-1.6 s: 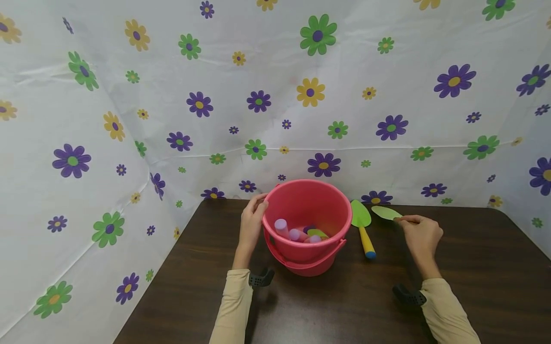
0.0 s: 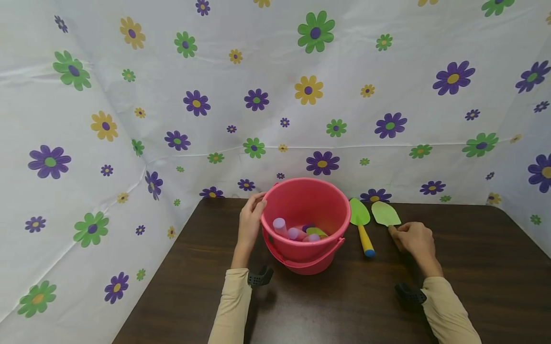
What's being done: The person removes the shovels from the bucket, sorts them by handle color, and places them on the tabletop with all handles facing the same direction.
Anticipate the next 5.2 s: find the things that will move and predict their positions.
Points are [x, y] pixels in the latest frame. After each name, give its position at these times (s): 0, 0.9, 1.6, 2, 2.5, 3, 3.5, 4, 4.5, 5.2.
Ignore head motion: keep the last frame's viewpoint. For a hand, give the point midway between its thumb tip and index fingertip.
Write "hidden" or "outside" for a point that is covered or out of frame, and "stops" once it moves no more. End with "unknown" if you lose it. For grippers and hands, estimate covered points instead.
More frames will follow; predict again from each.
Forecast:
right hand: [398, 234] [398, 232] [397, 231] [397, 232] [397, 230] [398, 229] [398, 216] [392, 205] [385, 200] [359, 196]

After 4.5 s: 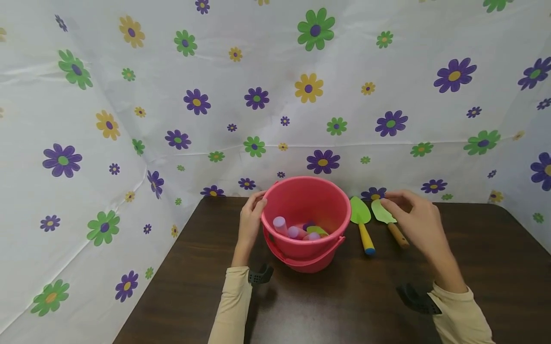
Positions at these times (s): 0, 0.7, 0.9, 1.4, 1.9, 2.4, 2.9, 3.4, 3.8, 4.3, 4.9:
bright green trowel with wooden handle: [319, 231] [319, 231] [319, 231] [319, 231] [319, 231] [319, 231] [319, 231] [319, 231] [319, 231] [309, 230] [307, 231]
right hand: [386, 198] [360, 194] [351, 198] [328, 207] [312, 218] [308, 221] [305, 225] [307, 231] [309, 233] [309, 234] [313, 237]

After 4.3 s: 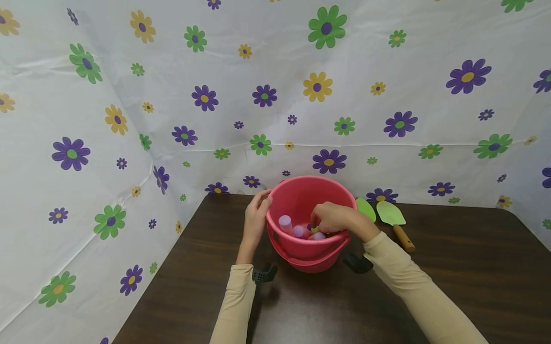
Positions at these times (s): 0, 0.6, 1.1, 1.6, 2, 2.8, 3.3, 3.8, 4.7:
bright green trowel with wooden handle: [316, 230] [313, 231] [314, 231] [315, 229] [318, 225] [319, 215] [320, 210] [325, 205] [338, 198]
right hand: [315, 234] [318, 237] [320, 237] [323, 232] [321, 225] [321, 216] [324, 211] [328, 208] [344, 200]

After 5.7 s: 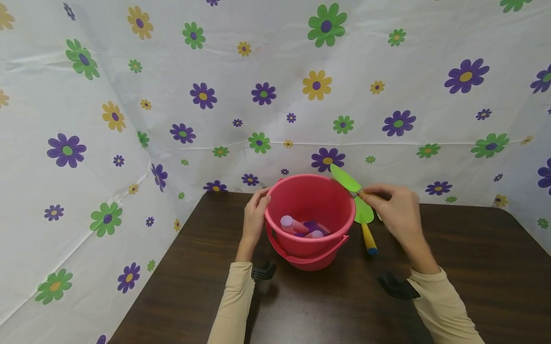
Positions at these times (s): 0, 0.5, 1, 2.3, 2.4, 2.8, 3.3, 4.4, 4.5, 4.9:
bright green trowel with wooden handle: [358, 190] [373, 190] [384, 193] [405, 198] [406, 199] [412, 200] [416, 203] [423, 209] [423, 209] [427, 212]
right hand: [365, 193] [378, 194] [390, 196] [412, 200] [414, 200] [419, 202] [424, 205] [430, 211] stops

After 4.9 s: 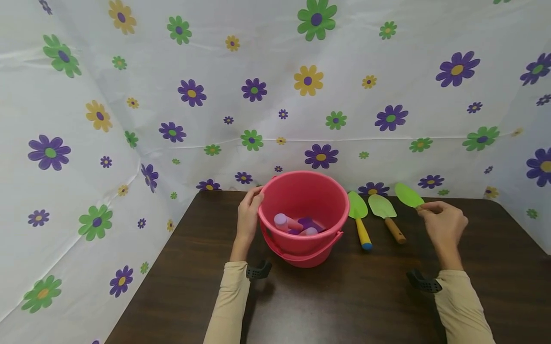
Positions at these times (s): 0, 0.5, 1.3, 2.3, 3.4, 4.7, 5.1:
bright green trowel with wooden handle: [419, 206] [423, 208] [424, 214] [422, 215] [421, 216] stops
right hand: [426, 208] [428, 211] [429, 218] [427, 221] [425, 221] [431, 217] [432, 206]

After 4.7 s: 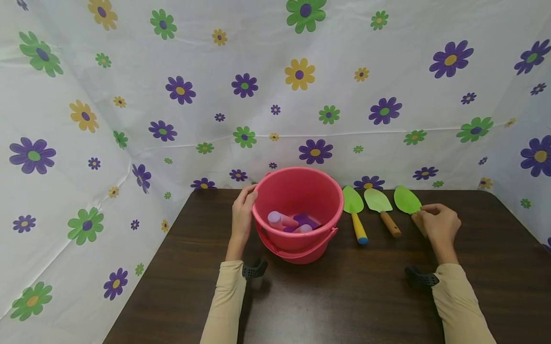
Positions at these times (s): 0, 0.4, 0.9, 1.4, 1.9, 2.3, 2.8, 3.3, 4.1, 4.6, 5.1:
right hand: [426, 211] [427, 199] [422, 186] [418, 177] [417, 170] [395, 175] [361, 182] [327, 188] [299, 199] [287, 205] [277, 213]

